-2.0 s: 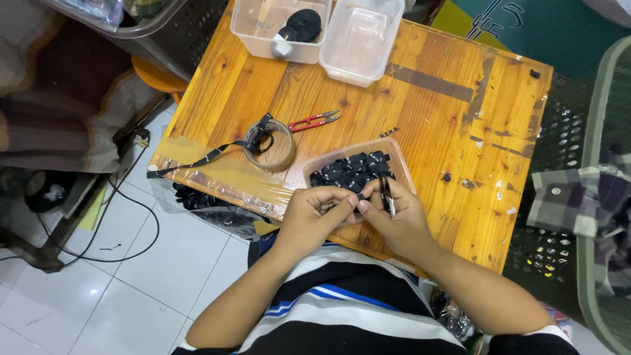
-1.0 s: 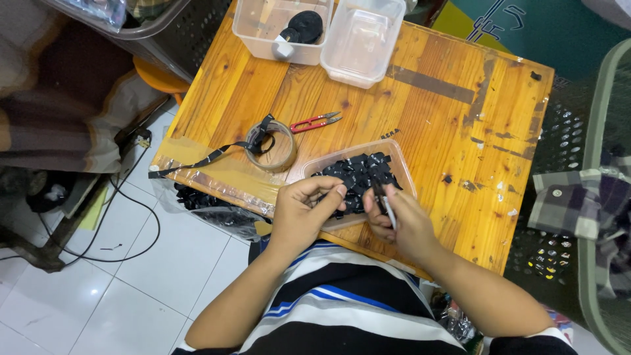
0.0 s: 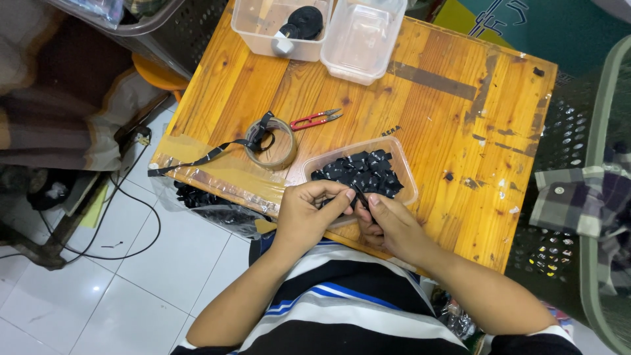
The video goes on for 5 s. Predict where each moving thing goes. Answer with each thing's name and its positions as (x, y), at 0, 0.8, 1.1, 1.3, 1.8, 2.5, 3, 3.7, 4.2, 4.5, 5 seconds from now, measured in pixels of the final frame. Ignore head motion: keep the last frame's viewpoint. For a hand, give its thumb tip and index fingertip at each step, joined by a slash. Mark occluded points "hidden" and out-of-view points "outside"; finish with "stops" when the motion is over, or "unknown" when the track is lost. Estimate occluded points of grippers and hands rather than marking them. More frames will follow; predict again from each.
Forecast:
black and silver thread snips: (364, 202) (362, 201) (361, 200) (362, 201) (364, 202) (362, 204) (390, 201) (406, 182) (370, 205) (366, 204) (361, 201)
left hand: (351, 195)/(357, 192) (354, 198)/(358, 195) (354, 198)/(358, 195) (353, 200)/(357, 196) (352, 200)/(358, 197) (352, 203)/(358, 200) (353, 208)/(361, 211) (352, 203)/(358, 198) (342, 188)/(346, 183) (352, 198)/(358, 193) (352, 200)/(357, 195)
right hand: (370, 193)/(363, 222) (368, 194)/(367, 223) (368, 194)/(368, 223) (369, 194)/(370, 223) (368, 192)/(373, 222) (367, 193)/(372, 226) (353, 208)/(357, 199) (380, 190)/(379, 184) (377, 198)/(353, 216) (372, 196)/(357, 221) (369, 197)/(362, 224)

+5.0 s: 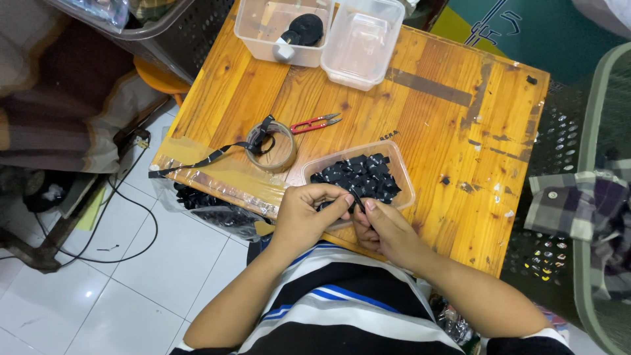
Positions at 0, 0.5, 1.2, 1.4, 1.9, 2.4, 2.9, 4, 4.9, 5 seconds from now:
black and silver thread snips: (359, 203) (381, 195) (402, 184) (403, 189) (366, 206) (360, 204) (381, 189) (389, 193) (367, 209) (367, 208)
black label ribbon strip: (352, 202) (358, 204) (367, 198) (361, 196) (355, 199) (352, 204) (360, 204) (356, 193) (353, 200) (353, 202)
right hand: (367, 199)/(360, 226) (384, 193)/(364, 202) (380, 190)/(376, 186) (415, 177)/(379, 190) (375, 198)/(357, 225) (369, 197)/(361, 229) (381, 192)/(361, 192) (396, 179)/(369, 202) (370, 196)/(364, 228) (372, 195)/(364, 226)

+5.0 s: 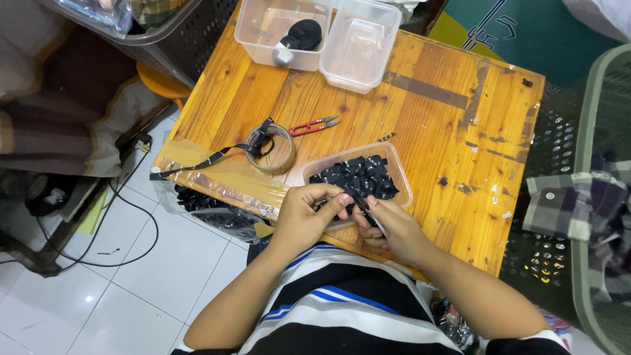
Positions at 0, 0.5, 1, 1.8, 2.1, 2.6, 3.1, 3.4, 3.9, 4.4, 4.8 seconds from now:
black and silver thread snips: (365, 208) (360, 205) (358, 205) (358, 205) (358, 206) (377, 188) (396, 184) (397, 183) (374, 207) (363, 208) (359, 205)
black label ribbon strip: (350, 202) (350, 204) (350, 206) (351, 206) (352, 205) (358, 206) (364, 200) (364, 198) (348, 190) (352, 200) (351, 203)
left hand: (350, 194)/(353, 198) (351, 199)/(354, 203) (352, 199)/(354, 205) (352, 202)/(355, 207) (352, 205)/(355, 208) (354, 206)/(361, 204) (358, 212)/(361, 203) (355, 209)/(359, 201) (341, 188)/(342, 184) (352, 197)/(353, 196) (352, 199)/(353, 198)
right hand: (369, 195)/(361, 226) (366, 194)/(362, 226) (365, 194)/(365, 227) (364, 194)/(368, 228) (363, 195)/(369, 229) (376, 194)/(364, 199) (375, 190)/(373, 189) (378, 189)/(375, 188) (376, 194)/(357, 216) (368, 196)/(357, 225) (367, 197)/(362, 227)

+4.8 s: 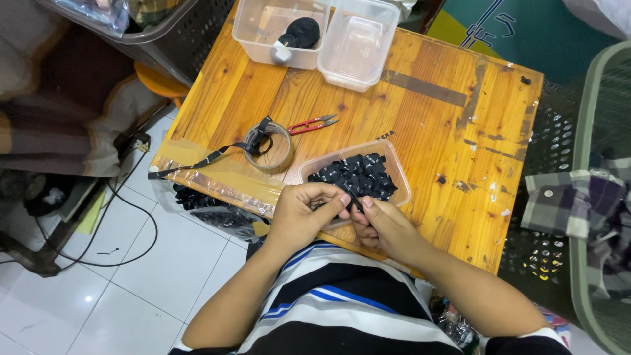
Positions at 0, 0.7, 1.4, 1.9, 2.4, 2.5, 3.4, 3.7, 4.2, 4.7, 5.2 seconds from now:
black and silver thread snips: (357, 203) (382, 197) (394, 183) (365, 203) (358, 204) (358, 204) (355, 204) (367, 198) (387, 188) (397, 183) (364, 206)
black label ribbon strip: (349, 201) (358, 201) (361, 197) (343, 188) (346, 198) (347, 199) (349, 202) (348, 199) (359, 202) (360, 196) (345, 191)
left hand: (350, 198)/(351, 196) (351, 203)/(353, 201) (351, 204)/(352, 198) (335, 185)/(339, 181) (345, 194)/(346, 192) (345, 194)/(345, 193) (346, 200)/(347, 195) (343, 198)/(345, 187) (352, 209)/(349, 181) (347, 205)/(351, 199) (338, 189)/(340, 185)
right hand: (365, 196)/(360, 225) (358, 202)/(360, 186) (375, 191)/(372, 188) (371, 190)/(349, 214) (365, 195)/(355, 223) (365, 194)/(355, 224) (363, 194)/(365, 226) (373, 186)/(362, 216) (364, 196)/(364, 192) (374, 189)/(374, 187) (368, 195)/(350, 220)

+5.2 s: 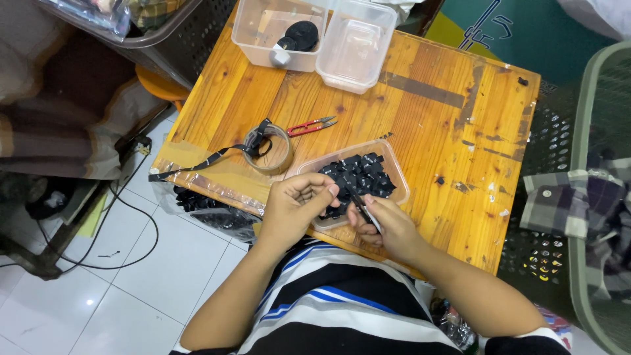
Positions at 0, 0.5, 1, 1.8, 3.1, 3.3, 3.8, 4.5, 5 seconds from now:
black and silver thread snips: (362, 206) (358, 204) (355, 204) (378, 199) (357, 204) (358, 203) (355, 203) (365, 201) (383, 195)
black label ribbon strip: (343, 191) (349, 199) (348, 203) (352, 202) (344, 194) (349, 198) (348, 201) (349, 202) (357, 204)
left hand: (336, 189)/(338, 185) (348, 201)/(350, 196) (345, 201)/(349, 197) (352, 208)/(353, 204) (341, 192)/(342, 185) (347, 200)/(349, 194) (346, 201)/(349, 198) (345, 200)/(348, 196) (354, 212)/(352, 202)
right hand: (366, 195)/(348, 220) (363, 196)/(354, 224) (361, 196)/(358, 225) (354, 200)/(354, 194) (364, 195)/(347, 219) (364, 196)/(351, 221) (362, 195)/(356, 222) (370, 190)/(357, 216) (361, 196)/(358, 192)

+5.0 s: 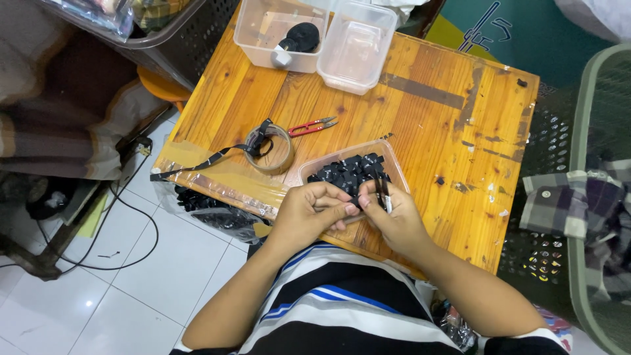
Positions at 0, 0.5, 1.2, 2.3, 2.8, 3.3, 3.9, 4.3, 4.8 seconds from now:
black and silver thread snips: (383, 194) (395, 177) (360, 204) (373, 198) (389, 184) (385, 189) (359, 206) stops
black label ribbon strip: (357, 203) (358, 198) (348, 199) (353, 201) (359, 199) (355, 197) (342, 191) (347, 199) (350, 202)
left hand: (354, 211)/(352, 201) (346, 204)/(349, 197) (344, 199)/(347, 195) (348, 200)/(351, 196) (350, 209)/(354, 205) (346, 203)/(350, 198) (338, 188)/(339, 185) (345, 196)/(346, 194) (348, 201)/(351, 198)
right hand: (361, 196)/(358, 192) (391, 177)/(374, 185) (365, 194)/(355, 222) (381, 187)/(356, 200) (370, 189)/(367, 188) (386, 184)/(368, 192) (362, 196)/(353, 221) (363, 197)/(357, 222) (363, 195)/(358, 224)

